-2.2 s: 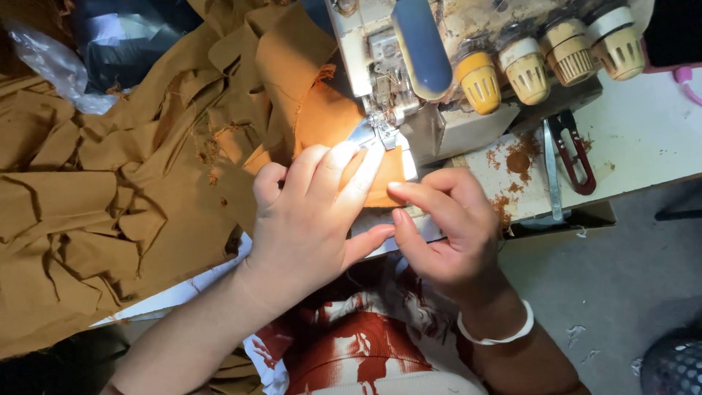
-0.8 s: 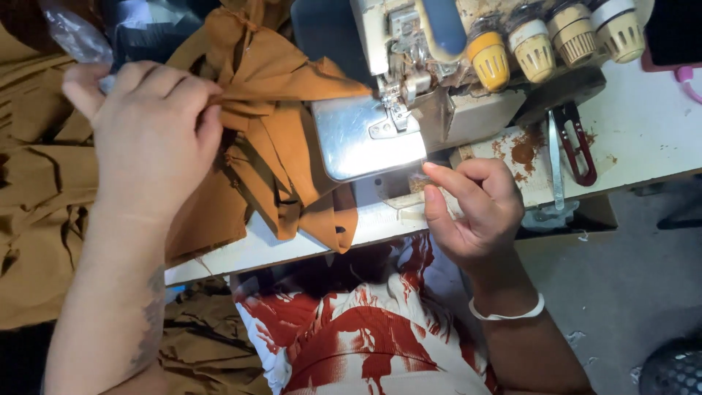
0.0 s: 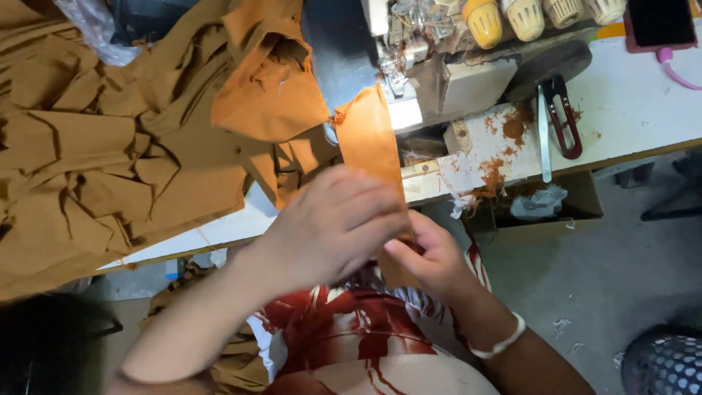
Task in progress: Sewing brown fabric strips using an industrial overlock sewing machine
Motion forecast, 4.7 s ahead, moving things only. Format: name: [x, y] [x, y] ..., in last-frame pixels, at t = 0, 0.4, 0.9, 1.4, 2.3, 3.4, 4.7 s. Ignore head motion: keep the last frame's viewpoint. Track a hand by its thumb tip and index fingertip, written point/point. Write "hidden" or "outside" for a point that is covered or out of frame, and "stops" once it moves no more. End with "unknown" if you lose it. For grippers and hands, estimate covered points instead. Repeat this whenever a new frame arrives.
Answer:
brown fabric strip: [373, 162] [411, 186] [396, 149] [404, 164] [341, 126] [381, 156] [393, 210]
left hand: [380, 222]/[405, 224] [389, 152]/[351, 162] [409, 155]/[399, 130] [419, 165]/[399, 149] [412, 207]/[403, 217] [442, 266]/[444, 268] [374, 191]/[360, 201]
right hand: [386, 243]/[378, 221] [444, 208]/[435, 204] [400, 158]/[398, 167] [417, 171]/[417, 170] [405, 185]/[404, 172] [435, 223]/[435, 228] [436, 204]/[425, 200]

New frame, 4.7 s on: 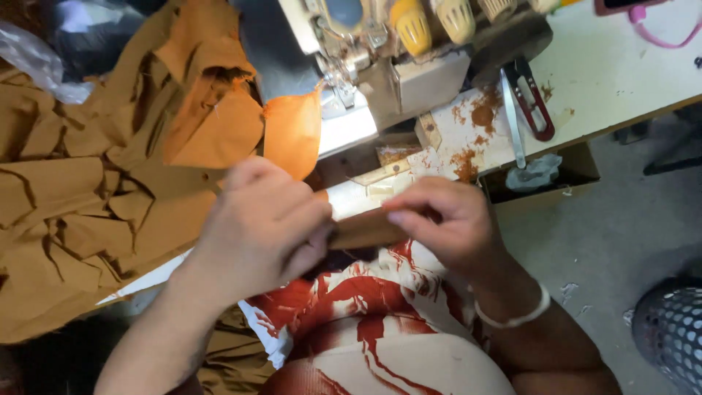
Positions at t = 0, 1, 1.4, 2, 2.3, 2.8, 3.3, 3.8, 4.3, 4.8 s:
brown fabric strip: [353, 228] [343, 134] [345, 125] [308, 84] [285, 83] [264, 85] stops
brown fabric strip: hidden hidden hidden hidden hidden outside outside [99, 213] [231, 154] [227, 143]
left hand: [327, 216]/[314, 227] [321, 154]/[339, 115] [327, 135]/[337, 104] [307, 90]/[301, 76] [286, 111]/[267, 70] outside outside outside [329, 137]/[306, 119] [327, 103]/[311, 78]
right hand: [398, 214]/[386, 212] [365, 148]/[358, 137] [371, 130]/[360, 123] [381, 134]/[376, 120] [416, 137]/[409, 127] [403, 144]/[398, 138] [362, 176]/[354, 167] [248, 231]/[252, 227] [349, 157]/[369, 125] [367, 143]/[353, 129]

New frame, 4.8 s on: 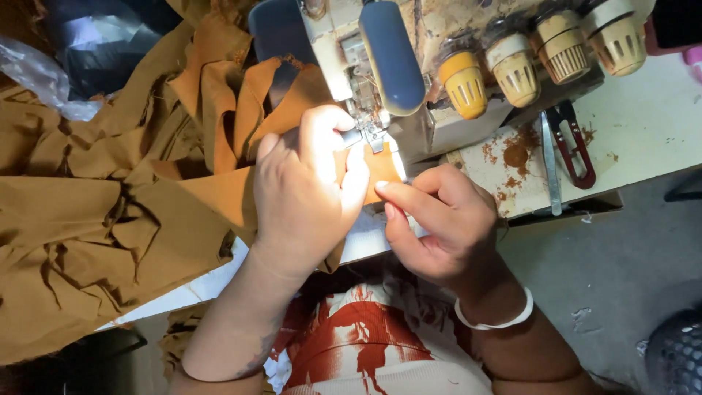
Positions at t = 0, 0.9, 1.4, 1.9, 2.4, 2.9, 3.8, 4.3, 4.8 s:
brown fabric strip: [244, 195] [318, 115] [346, 208] [360, 203] [373, 189] [374, 208] [381, 200] [352, 190] [352, 190]
dark red thread snips: [571, 146] [571, 146] [571, 146] [564, 142] [572, 137] [334, 173] [595, 165] [588, 145] [588, 145]
left hand: [355, 151]/[339, 124] [287, 106]/[262, 92] [288, 314]/[279, 263] [327, 188]/[328, 135] [331, 206]/[319, 158] [317, 209]/[304, 160] [317, 209]/[282, 147] [291, 241]/[279, 158] [320, 220]/[305, 139]
right hand: [398, 198]/[383, 184] [388, 221]/[382, 212] [334, 272]/[327, 263] [542, 169]/[586, 145] [561, 172]/[595, 160] [327, 209]/[300, 164] [573, 193]/[606, 191] [627, 106]/[596, 68] [607, 150]/[604, 128]

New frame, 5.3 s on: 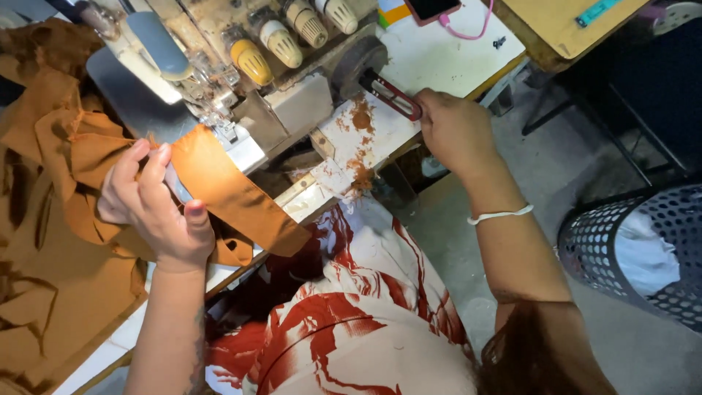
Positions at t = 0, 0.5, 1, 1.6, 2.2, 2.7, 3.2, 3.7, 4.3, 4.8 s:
brown fabric strip: [236, 194] [236, 194] [248, 190] [212, 211] [248, 195] [239, 172] [218, 160] [180, 131] [140, 162] [140, 162]
metal tweezers: [421, 118] [393, 121] stops
left hand: [192, 210]/[167, 152] [190, 216]/[166, 154] [321, 281]/[333, 240] [244, 242]/[231, 229] [223, 175]/[192, 211] [209, 147]/[184, 166] [199, 130]/[180, 137] [148, 109]/[134, 121] outside outside
right hand: [428, 111]/[423, 107] [354, 203]/[346, 182] [321, 298]/[325, 289] [258, 239]/[270, 234] [262, 198]/[269, 170] [259, 173]/[244, 165] [253, 166]/[235, 153] [279, 174]/[267, 157] [280, 185]/[276, 175] [265, 207]/[254, 208]

